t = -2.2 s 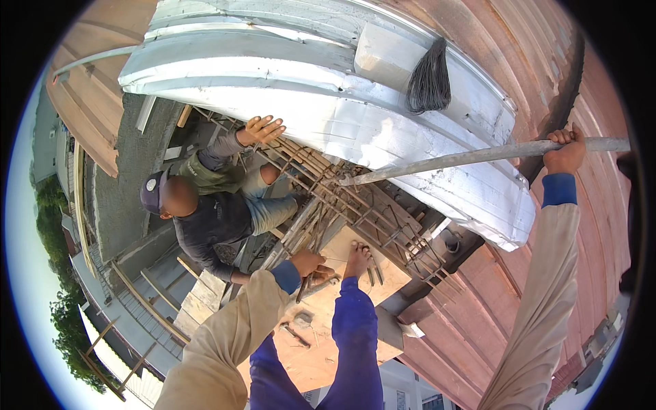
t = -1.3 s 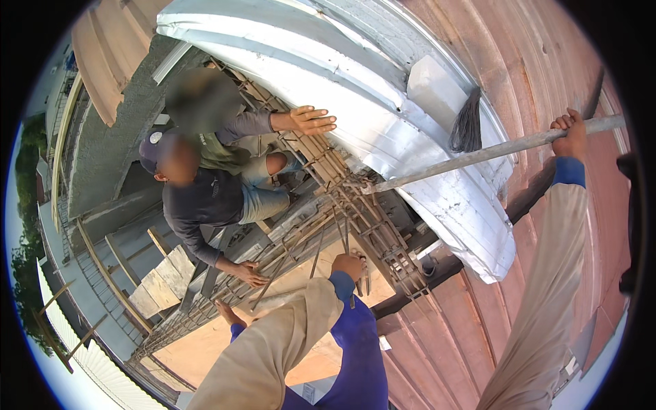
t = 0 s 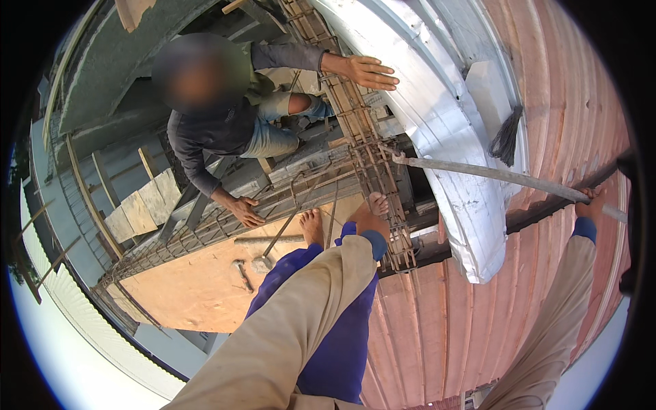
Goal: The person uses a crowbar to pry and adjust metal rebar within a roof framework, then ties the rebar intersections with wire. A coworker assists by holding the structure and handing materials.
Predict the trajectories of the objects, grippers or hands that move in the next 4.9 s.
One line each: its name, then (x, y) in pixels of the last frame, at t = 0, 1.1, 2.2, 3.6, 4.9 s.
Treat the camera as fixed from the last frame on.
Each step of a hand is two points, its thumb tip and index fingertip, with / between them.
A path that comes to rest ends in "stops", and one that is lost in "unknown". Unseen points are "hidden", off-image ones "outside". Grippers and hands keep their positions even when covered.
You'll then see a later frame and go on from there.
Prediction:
long metal crowbar: (509, 177) (524, 180) (541, 186) (533, 177) (521, 293)
left hand: (381, 227)/(379, 227) (377, 231)/(374, 234) (519, 188)/(512, 181) (519, 182)/(514, 176) (481, 253)/(485, 239)
right hand: (603, 188)/(595, 194) (609, 185)/(604, 190) (620, 198)/(613, 202) (630, 184)/(627, 191) unknown

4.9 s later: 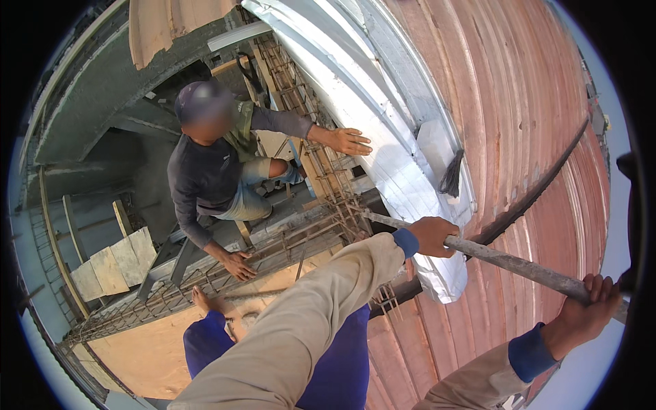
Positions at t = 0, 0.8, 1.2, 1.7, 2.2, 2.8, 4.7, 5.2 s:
long metal crowbar: (487, 254) (504, 206) (508, 205) (502, 238) (425, 322) (520, 278) hidden (516, 239)
left hand: (452, 250)/(452, 241) (515, 216)/(510, 207) (515, 218)/(511, 208) (502, 247)/(499, 237) (430, 307)/(428, 296) (296, 273)/(287, 269) (272, 264)/(266, 252) (267, 280)/(263, 271)
right hand: (617, 281)/(618, 269) (611, 182)/(607, 194) (625, 180)/(625, 196) unknown

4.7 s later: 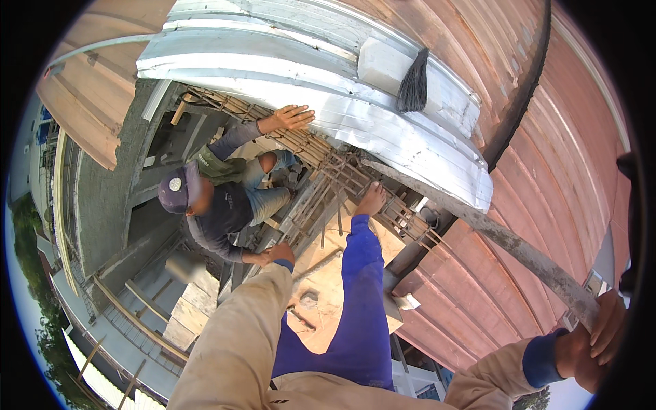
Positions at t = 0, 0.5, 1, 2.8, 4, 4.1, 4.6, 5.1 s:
long metal crowbar: hidden (485, 129) hidden (471, 175) (466, 217) (459, 229) (464, 208) (476, 154)
left hand: (290, 249)/(283, 242) (293, 264)/(289, 258) (436, 160)/(427, 123) (460, 185)/(457, 177) (448, 219)/(450, 208) (439, 225)/(443, 214) (438, 197)/(435, 186) (459, 161)/(459, 154)

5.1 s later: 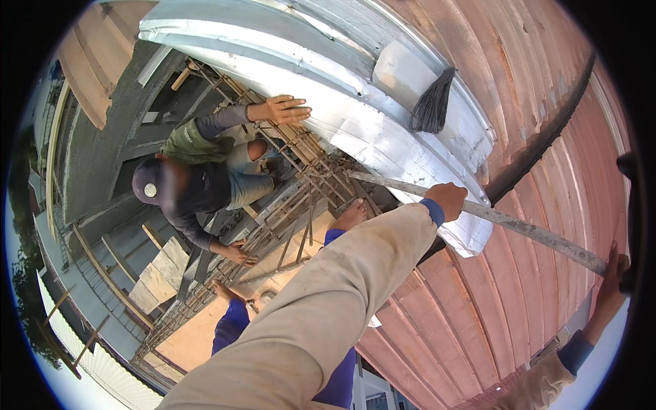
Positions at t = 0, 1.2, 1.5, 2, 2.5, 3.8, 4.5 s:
long metal crowbar: (477, 209) (475, 225) (475, 219) (476, 204) (471, 203) (401, 266) (363, 295)
left hand: (455, 208)/(458, 199) (341, 237)/(339, 228) (337, 239)/(335, 232) (333, 238)/(332, 231) (438, 181)/(440, 186) (389, 234)/(395, 244) (358, 244)/(364, 253)
right hand: (610, 251)/(614, 249) (513, 240)/(514, 241) (516, 239)/(520, 238) (517, 220)/(523, 217) (510, 231)/(523, 224) (436, 341)/(443, 309) (361, 366)/(379, 338)

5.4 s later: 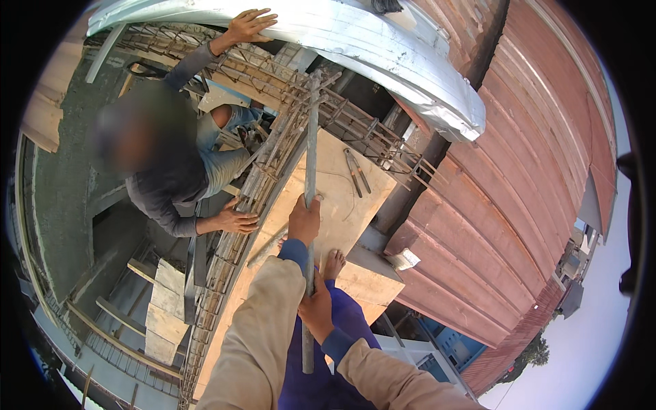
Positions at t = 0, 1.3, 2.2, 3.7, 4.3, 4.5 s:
long metal crowbar: (310, 210) (266, 203) (308, 210) (444, 261) (426, 221) (435, 208)
left hand: (315, 196)/(311, 200) (270, 213)/(259, 206) (316, 216)/(307, 212) (391, 307)/(395, 284) (442, 218)/(442, 194) (336, 108)/(307, 81)
right hand: (293, 282)/(306, 266) (245, 257)/(246, 252) (287, 278)/(294, 284) (490, 241)/(483, 221) (497, 295)/(503, 294) (487, 289)/(490, 285)

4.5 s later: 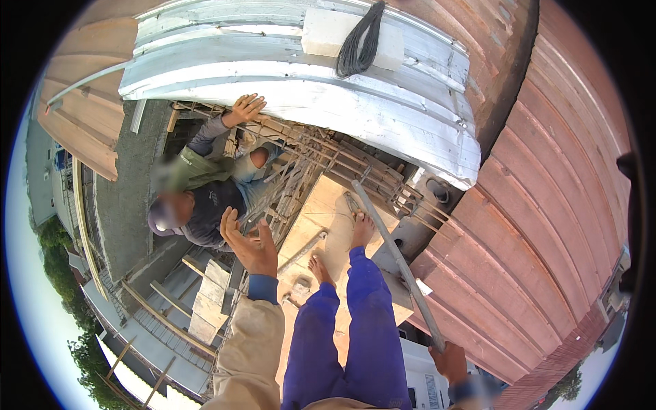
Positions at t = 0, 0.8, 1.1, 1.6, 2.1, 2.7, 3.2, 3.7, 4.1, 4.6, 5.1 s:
long metal crowbar: (402, 264) (418, 322) (428, 320) (438, 267) (438, 261) (418, 277) (398, 277) hidden hidden hidden hidden
bunch of protruding rebar rods: (282, 184) (282, 184) (282, 184) (278, 185) (269, 180) (267, 168) (276, 166) (276, 172) stops
left hand: (263, 220)/(237, 209) (259, 174)/(267, 173) (268, 183)/(275, 185) (269, 192)/(279, 193) (251, 202)/(264, 187) (253, 183)/(259, 185) (289, 196)/(255, 166) (302, 250)/(296, 242) (303, 251)/(297, 245) (295, 248)/(290, 242) (307, 227)/(304, 220)
right hand: (430, 350)/(441, 346) (402, 376)/(403, 386) (422, 344)/(423, 355) (443, 280)/(447, 284) (450, 287)/(454, 289) (412, 294)/(419, 296) (390, 291)/(395, 293) (400, 285)/(403, 283) (439, 221)/(444, 216) (358, 219)/(364, 207) (343, 220)/(349, 215)

